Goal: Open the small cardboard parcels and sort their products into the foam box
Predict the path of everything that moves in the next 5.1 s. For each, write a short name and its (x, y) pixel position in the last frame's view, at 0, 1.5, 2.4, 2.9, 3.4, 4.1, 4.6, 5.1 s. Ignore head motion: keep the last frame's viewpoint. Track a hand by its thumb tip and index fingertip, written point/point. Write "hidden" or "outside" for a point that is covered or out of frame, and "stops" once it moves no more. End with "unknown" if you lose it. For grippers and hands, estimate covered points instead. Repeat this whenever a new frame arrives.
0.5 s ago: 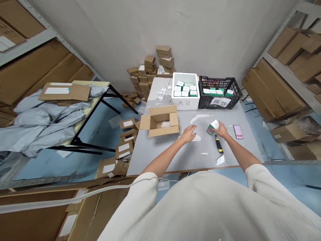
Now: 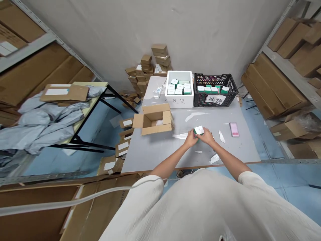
green and white product box: (199, 132) (194, 137) (191, 138) (192, 137) (188, 128) (188, 127) (185, 124) (185, 124)
pink bottle with silver cap: hidden (195, 136) (195, 136) (196, 132) (202, 118) (204, 124) (201, 127) (198, 129)
left hand: (200, 137)/(197, 128) (194, 141)/(195, 131) (196, 143)/(195, 134) (197, 142)/(194, 129) (189, 130)/(186, 119) (192, 134)/(189, 121) (201, 136)/(198, 127) (199, 132)/(198, 128)
right hand: (198, 134)/(201, 128) (199, 134)/(197, 132) (197, 139)/(196, 133) (197, 132)/(199, 127) (206, 116)/(212, 111) (207, 121)/(212, 116) (204, 121)/(209, 116) (199, 131)/(199, 130)

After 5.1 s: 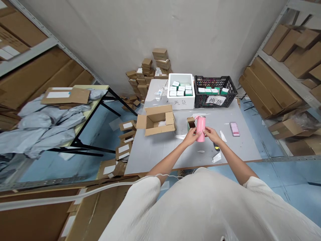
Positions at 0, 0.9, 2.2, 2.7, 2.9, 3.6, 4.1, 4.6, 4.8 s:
pink bottle with silver cap: (201, 129) (199, 129) (197, 126) (197, 125) (198, 129) (200, 132) (204, 118) (196, 120) (194, 123)
left hand: (201, 132)/(200, 128) (200, 130)/(198, 126) (199, 124)/(197, 124) (200, 127)/(196, 122) (202, 134)/(198, 125) (202, 139)/(200, 129) (191, 130)/(190, 126) (192, 134)/(192, 129) (191, 135)/(193, 130)
right hand: (202, 131)/(201, 130) (202, 129)/(203, 127) (201, 128)/(200, 124) (203, 126)/(201, 123) (203, 125)/(201, 124) (200, 131)/(201, 122) (207, 115)/(211, 110) (198, 117)/(202, 114) (193, 122)/(197, 117)

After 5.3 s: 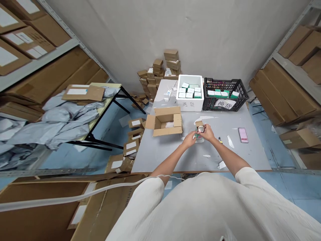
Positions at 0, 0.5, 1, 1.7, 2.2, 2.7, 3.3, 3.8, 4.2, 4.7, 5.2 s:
green and white product box: (199, 133) (199, 132) (200, 132) (200, 133) (200, 134) (197, 134) (197, 101) (193, 76) (190, 81) (190, 87) (191, 86)
right hand: (198, 133)/(203, 127) (202, 130)/(202, 126) (203, 132)/(202, 126) (201, 138)/(200, 131) (201, 137)/(203, 131) (202, 135)/(204, 128) (202, 107)/(205, 100) (195, 82)/(199, 76) (189, 86)/(193, 82) (192, 94)/(193, 92) (189, 104)/(188, 102)

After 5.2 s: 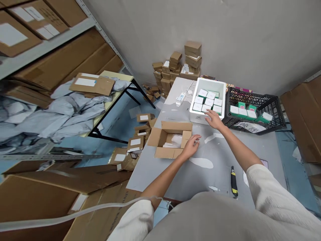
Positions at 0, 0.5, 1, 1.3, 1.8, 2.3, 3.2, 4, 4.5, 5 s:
open brown cardboard parcel: (173, 140) (179, 137) (185, 134) (174, 132) (144, 140) (138, 122) stops
taped cardboard parcel with white label: hidden hidden hidden hidden hidden hidden hidden (127, 190) (127, 190) (138, 181)
left hand: (198, 142)/(202, 137) (171, 144)/(164, 135) (170, 147)/(171, 141) (157, 153)/(156, 144) (125, 165)/(120, 157) (131, 188)/(128, 178) outside/(84, 231) outside (99, 225)/(101, 216) (120, 213)/(122, 206)
right hand: (205, 117)/(203, 113) (193, 139)/(194, 132) (190, 143)/(193, 138) (174, 143)/(179, 138) (148, 143)/(153, 136) (145, 166)/(148, 164) (82, 226)/(96, 216) (83, 212)/(89, 207) (122, 195)/(119, 193) (143, 189)/(136, 187)

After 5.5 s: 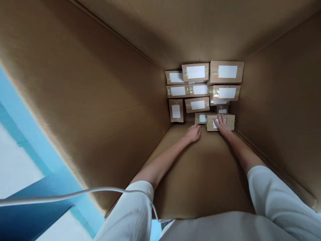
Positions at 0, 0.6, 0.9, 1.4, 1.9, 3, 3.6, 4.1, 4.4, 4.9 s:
taped cardboard parcel with white label: (221, 123) (215, 119) (214, 117) (235, 139) hidden outside outside outside stops
left hand: (200, 132)/(202, 127) (199, 131)/(201, 125) (197, 127)/(196, 110) (196, 139)/(198, 111) unknown
right hand: (216, 131)/(213, 120) (214, 128)/(210, 113) (212, 127)/(208, 108) (219, 142)/(222, 111) unknown

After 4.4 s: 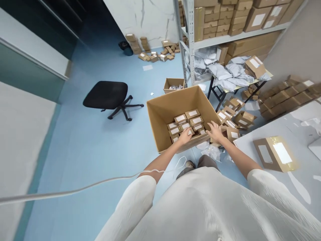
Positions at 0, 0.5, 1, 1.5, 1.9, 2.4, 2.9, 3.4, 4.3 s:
taped cardboard parcel with white label: (196, 120) (196, 120) (196, 120) (198, 123) (199, 124) (197, 122) (189, 115) (213, 111) (257, 146)
left hand: (192, 134)/(193, 128) (190, 132)/(190, 128) (192, 133)/(192, 130) (190, 135)/(191, 132) (191, 137)/(192, 134) (187, 132)/(188, 128) (182, 128)/(182, 119) (200, 120)/(202, 108) unknown
right hand: (207, 131)/(208, 124) (199, 127)/(198, 120) (197, 130)/(197, 124) (197, 129)/(197, 123) (199, 129)/(198, 124) (197, 127)/(196, 121) (192, 123)/(194, 114) (210, 120)/(216, 108) (245, 148)/(256, 145)

